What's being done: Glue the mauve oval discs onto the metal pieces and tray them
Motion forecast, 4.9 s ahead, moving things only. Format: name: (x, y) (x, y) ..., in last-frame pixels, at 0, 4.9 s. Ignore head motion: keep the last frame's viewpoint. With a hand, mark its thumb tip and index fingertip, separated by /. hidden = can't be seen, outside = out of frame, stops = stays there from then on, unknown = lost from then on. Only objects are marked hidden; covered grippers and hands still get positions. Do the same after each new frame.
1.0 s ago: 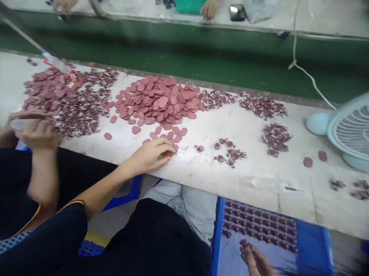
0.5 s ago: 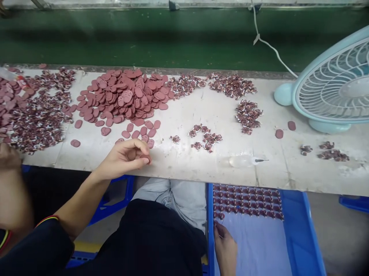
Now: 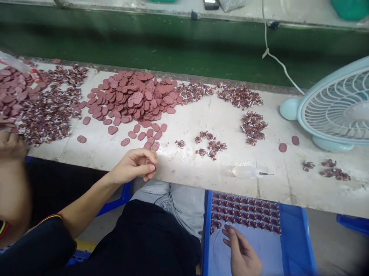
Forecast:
mauve oval disc: (153, 163) (175, 176)
small maroon metal piece: (180, 143) (187, 176)
left hand: (157, 168)/(156, 164) (168, 183)/(174, 171)

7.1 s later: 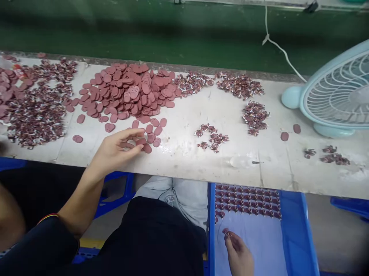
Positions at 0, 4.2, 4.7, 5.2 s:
mauve oval disc: (141, 142) (185, 171) (183, 167) (169, 157)
left hand: (145, 144)/(145, 133) (180, 170)/(189, 167) (176, 169)/(184, 165) (163, 156)/(170, 155)

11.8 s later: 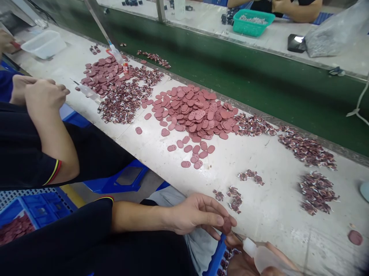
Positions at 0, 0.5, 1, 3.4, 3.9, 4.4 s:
mauve oval disc: (226, 225) (226, 224) (216, 204) (224, 221) outside hidden
small maroon metal piece: hidden hidden hidden (229, 221) outside hidden
left hand: (226, 223)/(230, 219) (225, 221)/(227, 217) (214, 203)/(215, 199) (224, 225)/(217, 222) (223, 227)/(223, 220) (203, 184)/(202, 183)

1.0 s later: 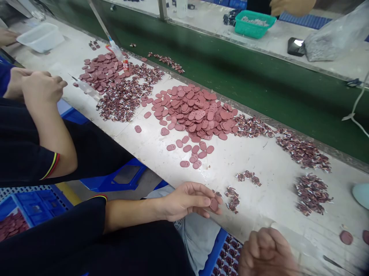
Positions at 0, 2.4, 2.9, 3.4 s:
mauve oval disc: (214, 204) (221, 220) outside hidden
small maroon metal piece: hidden (226, 220) outside hidden
left hand: (212, 202)/(213, 199) (221, 225)/(215, 222) (220, 226)/(221, 220) (201, 184)/(200, 182)

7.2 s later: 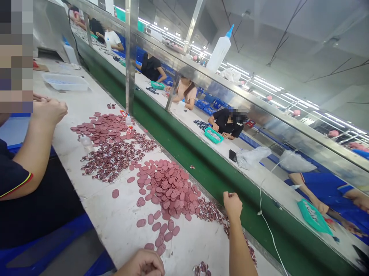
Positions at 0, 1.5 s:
right hand: (226, 191)/(229, 196) (215, 185)/(217, 184)

